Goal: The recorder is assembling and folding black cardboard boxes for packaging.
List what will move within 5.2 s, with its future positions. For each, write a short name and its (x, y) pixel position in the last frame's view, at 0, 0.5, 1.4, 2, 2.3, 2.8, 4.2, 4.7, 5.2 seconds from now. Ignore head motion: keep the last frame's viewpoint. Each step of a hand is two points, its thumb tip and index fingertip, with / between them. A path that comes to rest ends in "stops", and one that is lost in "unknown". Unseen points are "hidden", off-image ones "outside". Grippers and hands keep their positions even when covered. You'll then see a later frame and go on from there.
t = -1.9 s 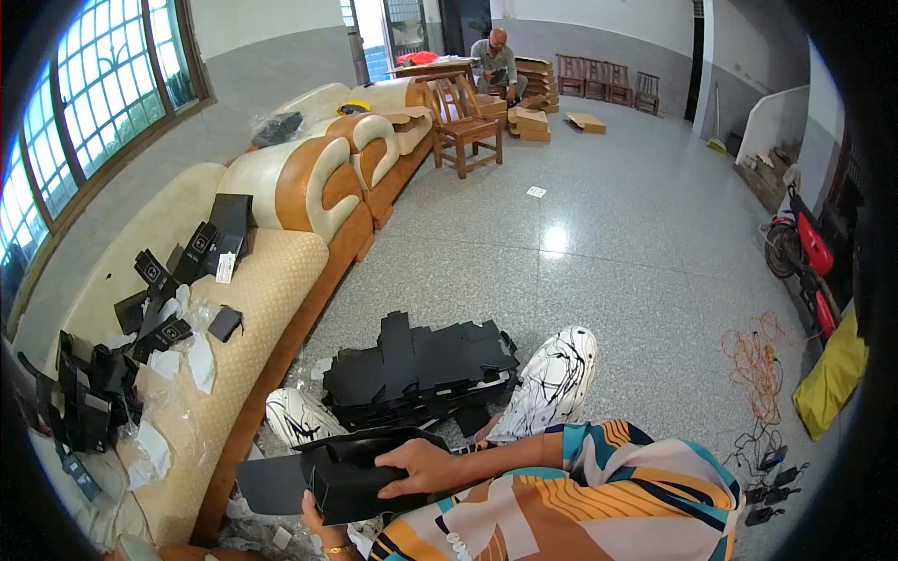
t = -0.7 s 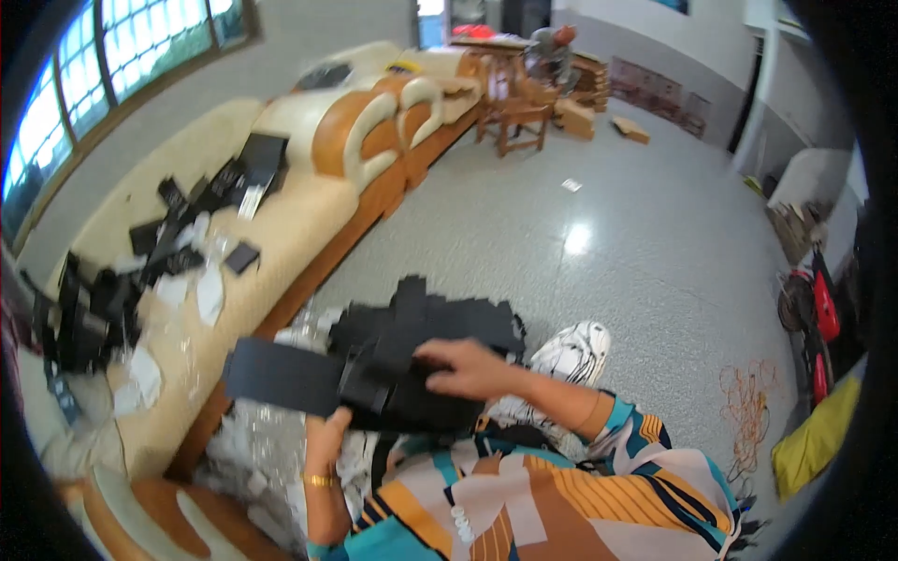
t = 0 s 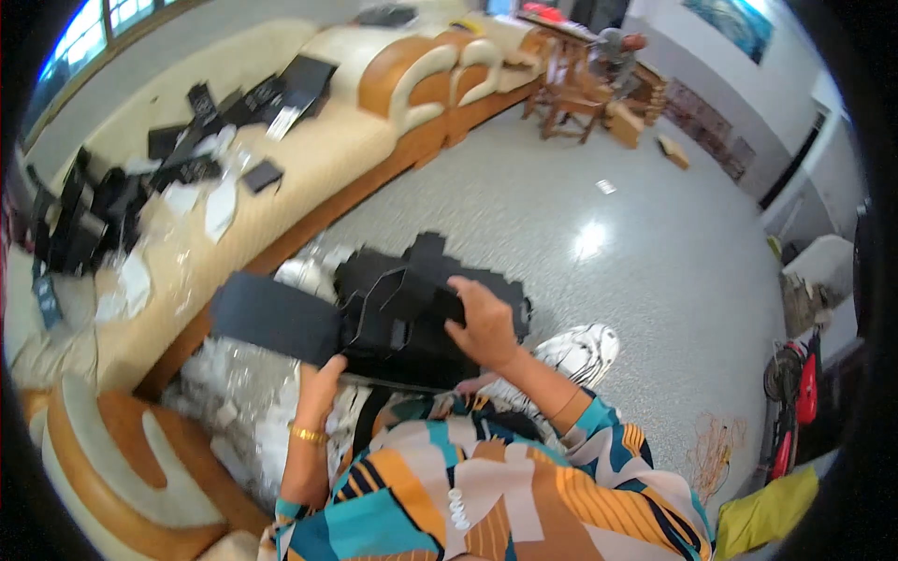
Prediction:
black cardboard box with lid flap: (358, 344) (351, 350) (345, 328) (249, 357) (287, 384) (286, 381) hidden hidden hidden
black slotted cardboard insert: (407, 320) (454, 289) (596, 279) (469, 277) (455, 292) (462, 269) (431, 309) (437, 317) (443, 325)
left hand: (340, 359)/(333, 333) (315, 365)/(311, 340) (305, 352)/(302, 341) (241, 395)/(244, 390) (272, 409)/(283, 403) (254, 366)/(238, 359) (336, 303)/(339, 302) (351, 303)/(354, 297) (374, 319)/(369, 306)
right hand: (452, 320)/(457, 281) (517, 282)/(532, 244) (659, 263)/(655, 253) (556, 265)/(551, 265) (536, 275)/(530, 278) (546, 271)/(535, 270) (517, 304)/(508, 303) (521, 304)/(514, 302) (530, 288)/(531, 295)

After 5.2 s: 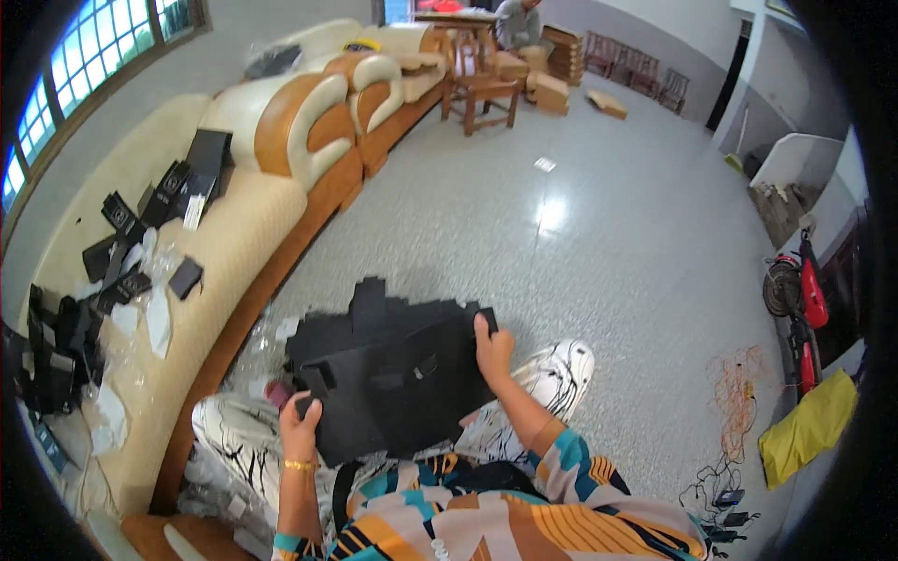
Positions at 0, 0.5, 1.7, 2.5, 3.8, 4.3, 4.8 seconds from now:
black slotted cardboard insert: (393, 390) (394, 380) (392, 390) (375, 372) (394, 348) (402, 354) (436, 313)
left hand: (320, 404)/(314, 392) (323, 396)/(286, 363) (281, 368)/(298, 369) (324, 351)/(331, 355) (333, 351)/(343, 348) (355, 358)/(362, 364) (363, 349)/(366, 364)
right hand: (479, 320)/(484, 325) (477, 320)/(479, 325) (488, 324)/(485, 328) (378, 332)/(408, 324) (442, 294)/(435, 298) (465, 292)/(459, 292) (508, 270)/(496, 270)

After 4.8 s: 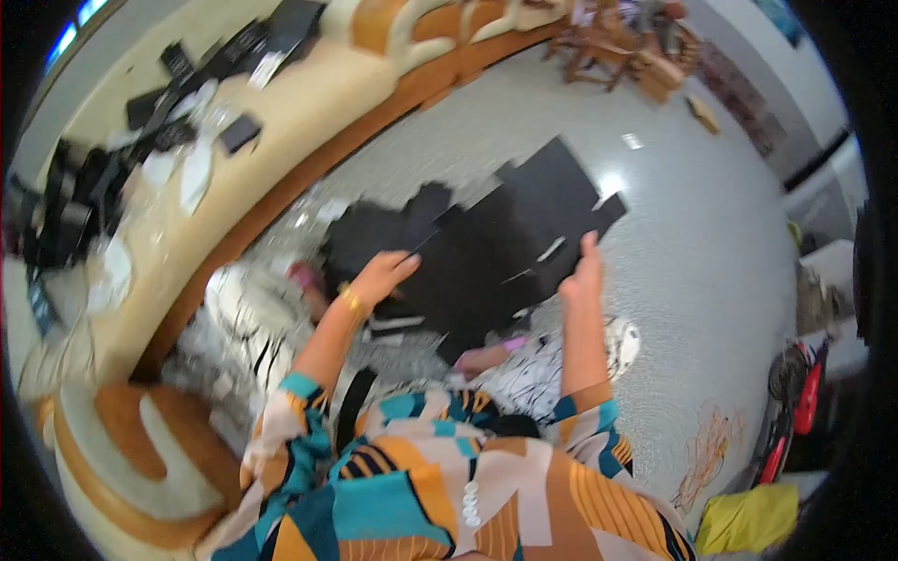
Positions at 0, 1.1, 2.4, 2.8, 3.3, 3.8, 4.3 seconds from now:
black slotted cardboard insert: (502, 245) (490, 223) (432, 250) (433, 259) (429, 256) (435, 262) (434, 267)
left hand: (415, 260)/(412, 277) (441, 296)/(449, 285) (364, 250)/(365, 255) (355, 265)/(351, 271) (430, 267)/(413, 233) (437, 287)/(431, 253) (433, 292)/(426, 252)
right hand: (584, 228)/(570, 223) (527, 240)/(523, 231) (494, 276)/(494, 277) (495, 285)/(496, 289) (499, 294)/(498, 297) (497, 294)/(507, 281) (455, 302)/(465, 267)

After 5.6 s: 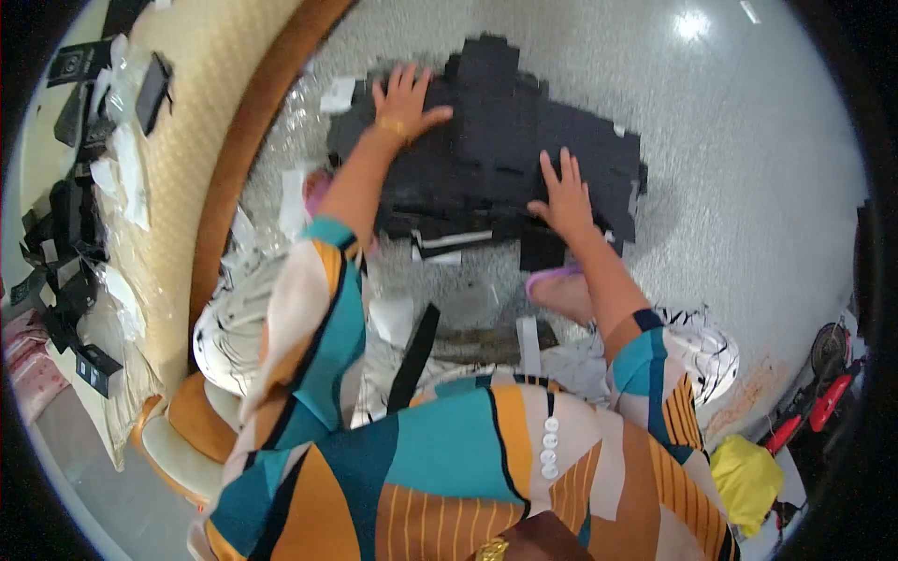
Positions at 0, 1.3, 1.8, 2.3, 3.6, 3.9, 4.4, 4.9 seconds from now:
black slotted cardboard insert: (484, 157) (506, 164) (506, 171) (510, 160) (508, 169) (491, 162) (468, 355) (468, 355)
left hand: (447, 115)/(424, 73) (446, 142)/(429, 98) (427, 146)/(436, 104) (410, 153)/(412, 109) (508, 217)/(537, 208) (522, 212)/(549, 199) (435, 440)/(429, 405) (333, 295)/(313, 291)
right hand: (536, 206)/(544, 156) (451, 262)/(449, 257) (505, 254)/(500, 251) (529, 230)/(524, 227) (515, 166)/(515, 130) (517, 166)/(516, 128) (537, 173)/(534, 146) (538, 302)/(548, 286)

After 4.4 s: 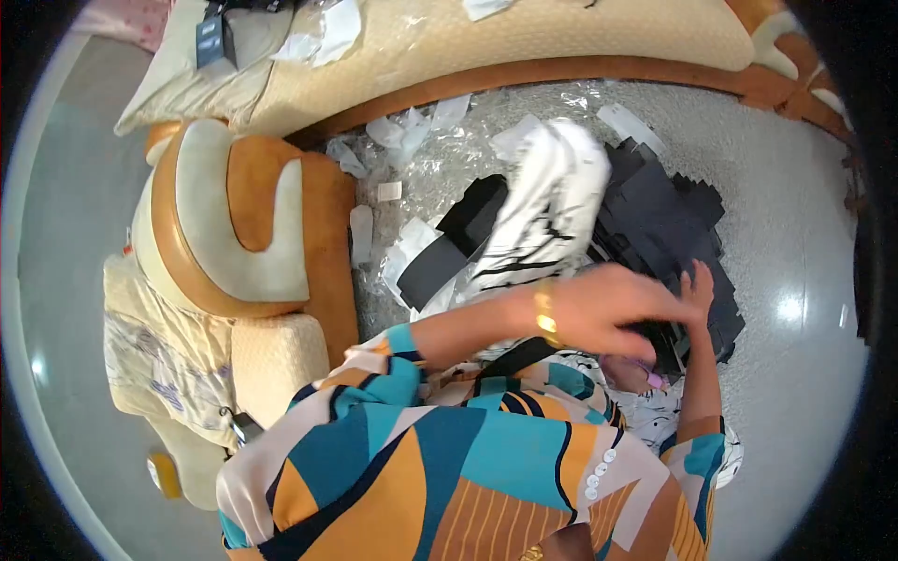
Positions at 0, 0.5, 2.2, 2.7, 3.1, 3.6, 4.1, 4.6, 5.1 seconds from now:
black cardboard box with lid flap: (466, 224) (486, 219) (783, 451) (761, 450) (754, 438) (743, 407) (738, 410) (701, 350) (611, 487)
left hand: (643, 346)/(681, 307) (471, 218)/(454, 200) (695, 278)/(767, 286) (700, 406)/(734, 417) (690, 374)/(718, 392) (687, 360)/(745, 351) (734, 447)/(766, 450) (619, 463)/(669, 470) (628, 497)/(616, 483)
right hand: (685, 275)/(696, 260) (623, 355)/(630, 351) unknown

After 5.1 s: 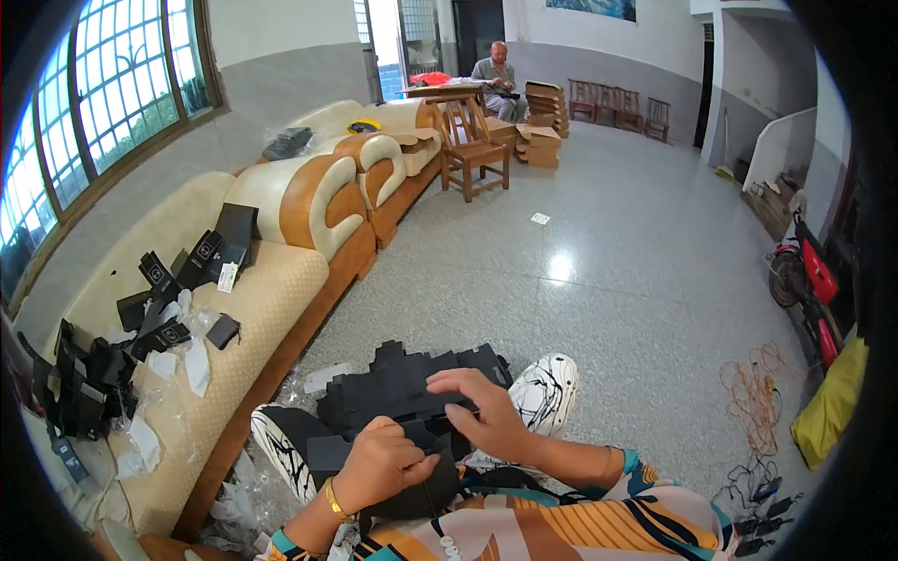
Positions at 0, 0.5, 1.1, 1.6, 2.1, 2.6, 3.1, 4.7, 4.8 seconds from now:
black cardboard box with lid flap: (400, 470) (417, 435) (416, 470) (406, 446) (403, 455) (368, 458) (403, 469) (408, 464) (401, 442)
left hand: (436, 462)/(409, 468) (442, 480)/(438, 472) (413, 443)/(403, 451) (418, 454)/(413, 459) (424, 456)/(425, 457) (410, 453)/(412, 439) (414, 453)/(420, 444) (300, 530)/(313, 529) (305, 516)/(315, 516)
right hand: (447, 421)/(436, 392) (419, 505)/(410, 435) (414, 493)/(430, 470) (418, 513)/(424, 487) (432, 504)/(434, 478) (417, 519)/(409, 483) (440, 516)/(452, 485) (474, 419)/(463, 414) (476, 397)/(456, 387)

